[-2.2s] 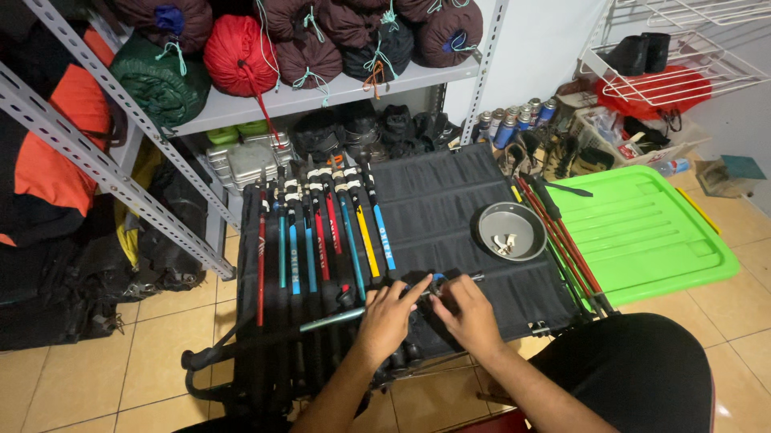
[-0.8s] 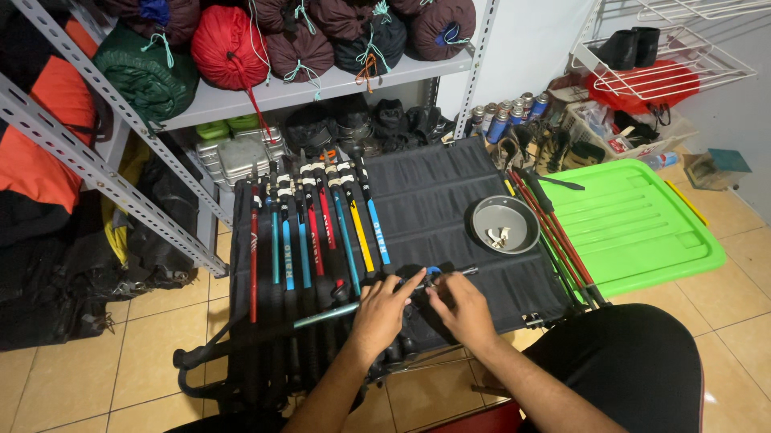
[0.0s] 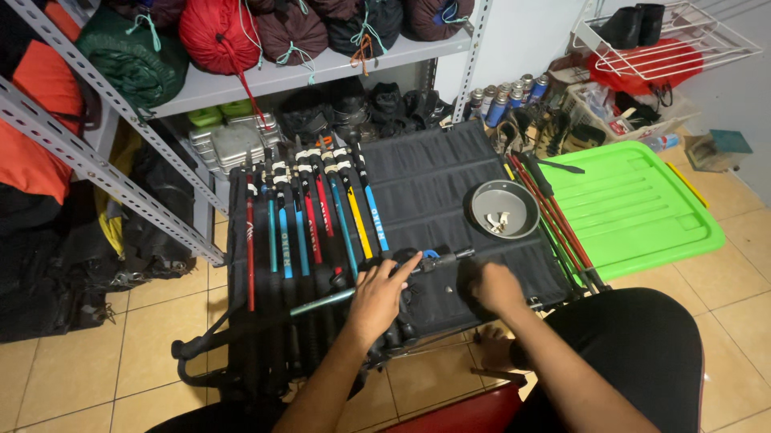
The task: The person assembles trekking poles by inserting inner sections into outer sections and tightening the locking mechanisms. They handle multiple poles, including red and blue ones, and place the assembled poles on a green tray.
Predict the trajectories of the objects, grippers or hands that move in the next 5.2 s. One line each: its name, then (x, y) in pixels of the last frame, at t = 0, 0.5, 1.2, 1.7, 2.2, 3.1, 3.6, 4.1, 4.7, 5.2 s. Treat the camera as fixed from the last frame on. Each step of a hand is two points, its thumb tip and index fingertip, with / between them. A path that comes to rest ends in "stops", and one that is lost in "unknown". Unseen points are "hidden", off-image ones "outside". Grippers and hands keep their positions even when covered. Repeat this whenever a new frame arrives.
black rubber pole tip cap: (465, 253) (465, 255) (466, 258) (466, 258) hidden hidden hidden hidden (476, 263) (473, 267)
left hand: (403, 286)/(418, 257) (402, 286)/(419, 259) (402, 285)/(419, 258) (402, 288)/(419, 259) (404, 291)/(421, 261) (403, 291)/(421, 270) (403, 293)/(424, 274) stops
right hand: (478, 289)/(483, 284) (450, 289)/(449, 279) (517, 222)/(512, 216) (501, 229)/(500, 223) (457, 248)/(451, 248) (431, 268)/(422, 261) (431, 261)/(420, 261) (438, 267)/(429, 258) (498, 221)/(505, 215) (491, 222)/(494, 212)

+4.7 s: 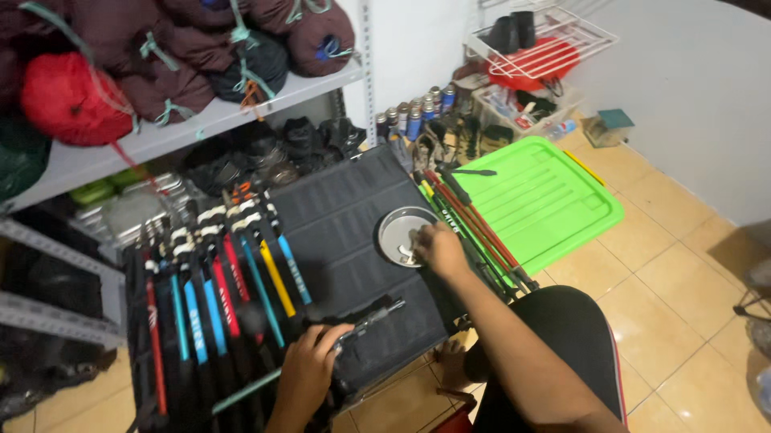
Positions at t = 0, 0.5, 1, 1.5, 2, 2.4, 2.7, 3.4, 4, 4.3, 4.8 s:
teal trekking pole with black grip: (255, 385) (255, 394) (252, 383) (267, 374) (282, 380) (277, 379) (269, 375) (266, 382) (266, 383) (262, 380) (264, 388)
left hand: (335, 354)/(352, 328) (333, 360)/(349, 332) (339, 345)/(332, 319) (331, 347)/(329, 331) (336, 349)/(341, 333) (334, 350)/(338, 334) (329, 349)/(333, 333) (331, 352)/(335, 335) (331, 352)/(335, 333) stops
right hand: (416, 249)/(421, 241) (409, 253)/(410, 242) (354, 344)/(354, 321) (379, 322)/(373, 303) (377, 322)/(366, 302) (376, 326)/(370, 309) (369, 328)/(367, 311) (371, 332)/(370, 315) (382, 350)/(364, 315) (376, 330)/(361, 311) (374, 324)/(365, 298)

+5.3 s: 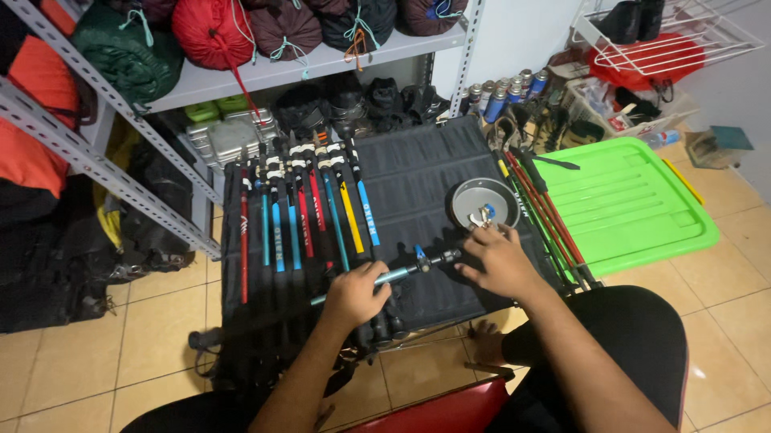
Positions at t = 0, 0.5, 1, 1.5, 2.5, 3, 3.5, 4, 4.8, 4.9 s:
teal trekking pole with black grip: (326, 297) (325, 293) (323, 300) (325, 301) (310, 288) (310, 280) (307, 287) (293, 289) (281, 295) (285, 298)
left hand: (388, 288)/(384, 274) (405, 287)/(393, 269) (427, 283)/(405, 236) (431, 290)/(413, 261) (423, 281)/(420, 259) (426, 276)/(429, 257) (425, 275)/(420, 264) (412, 278)/(407, 268) (402, 285)/(394, 266) (402, 284)/(390, 275)
right hand: (460, 271)/(464, 251) (448, 278)/(453, 262) (445, 278)/(447, 268) (448, 280)/(449, 271) (441, 276)/(446, 273) (440, 270)/(451, 273) (433, 266)/(448, 275) (433, 276)/(434, 278) stops

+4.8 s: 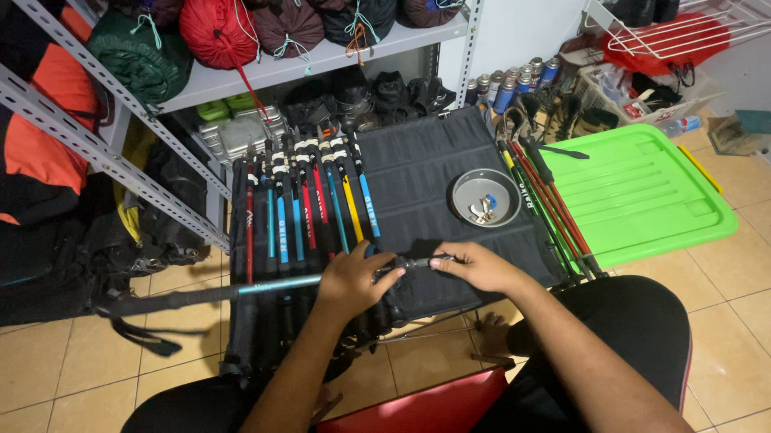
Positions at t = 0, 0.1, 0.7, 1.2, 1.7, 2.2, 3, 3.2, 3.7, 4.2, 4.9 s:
teal trekking pole with black grip: (282, 284) (285, 286) (292, 266) (256, 287) (272, 285) (293, 281) (289, 282) (288, 284) (311, 268) (292, 277) (301, 264)
black rubber pole tip cap: (448, 257) (444, 258) hidden hidden (450, 226) (483, 202) (476, 201) stops
left hand: (399, 274)/(392, 256) (399, 273)/(388, 264) (412, 268)/(393, 260) (395, 263)/(375, 261) (400, 265)/(385, 259) (414, 274)/(402, 267) (411, 273)/(404, 260) (410, 273)/(404, 257) (408, 274)/(407, 253) (404, 279)/(401, 251) (410, 287)/(404, 252)
right hand: (433, 262)/(434, 267) (431, 263)/(431, 271) (425, 248)/(430, 269) (443, 251)/(437, 249) (454, 234)/(448, 220) (493, 211)/(498, 200) (418, 270)/(428, 270) (416, 266)/(422, 265) (422, 269)/(433, 270) (433, 286)/(429, 267) (423, 278)/(431, 271)

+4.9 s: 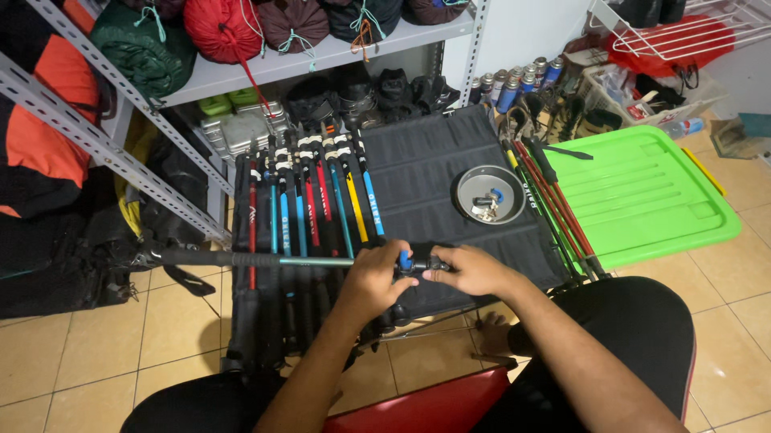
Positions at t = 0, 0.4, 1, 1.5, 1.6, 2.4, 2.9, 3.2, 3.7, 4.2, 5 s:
teal trekking pole with black grip: (306, 261) (300, 280) (302, 283) (294, 281) (296, 280) (285, 302) (296, 295) (282, 298) (276, 284) (280, 302) (284, 313)
left hand: (415, 286)/(409, 250) (399, 278)/(388, 266) (415, 284)/(399, 261) (421, 281)/(419, 238) (417, 280)/(415, 262) (406, 277)/(398, 269) (423, 281)/(410, 272) (412, 272)/(399, 282) (417, 278)/(402, 274) stops
right hand: (427, 276)/(435, 270) (421, 284)/(431, 274) (432, 282)/(436, 267) (435, 271)/(428, 259) (435, 271)/(431, 261) (447, 265)/(450, 259) (436, 276)/(435, 263) (430, 260)/(425, 252) (433, 279)/(444, 282) (442, 261)/(437, 253) (431, 280)/(438, 273)

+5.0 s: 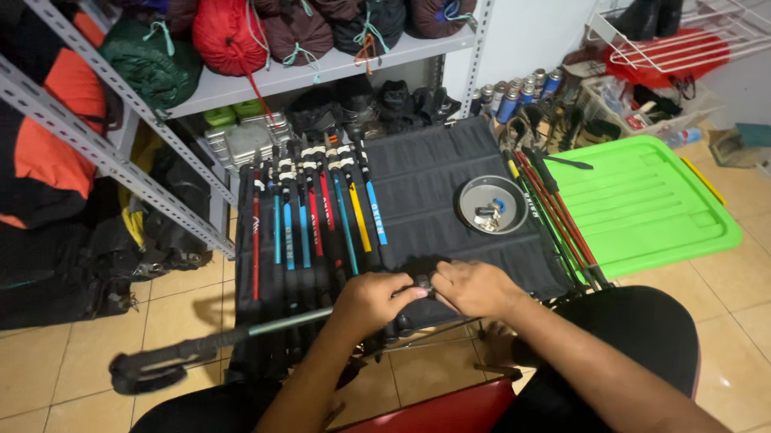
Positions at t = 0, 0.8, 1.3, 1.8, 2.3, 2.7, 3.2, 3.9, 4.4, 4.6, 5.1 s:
teal trekking pole with black grip: (289, 322) (271, 306) (283, 322) (273, 314) (290, 322) (265, 308) (280, 325) (283, 332) (271, 333) (272, 335) (297, 320)
left hand: (422, 294)/(409, 287) (418, 297)/(409, 285) (420, 296)/(412, 293) (423, 295)/(415, 282) (425, 293)/(419, 291) (417, 301)/(409, 291) (415, 301)/(411, 297) (409, 302)/(408, 311) (394, 300)/(392, 303) (394, 298)/(394, 300) (404, 297)/(393, 293)
right hand: (435, 289)/(443, 282) (443, 299)/(442, 283) (437, 295)/(446, 288) (434, 289)/(458, 288) (439, 288)/(451, 279) (430, 303)/(432, 290) (431, 300)/(442, 285) (446, 293)/(458, 276) (472, 279)/(490, 272) (481, 265)/(500, 266) (428, 296)/(437, 290)

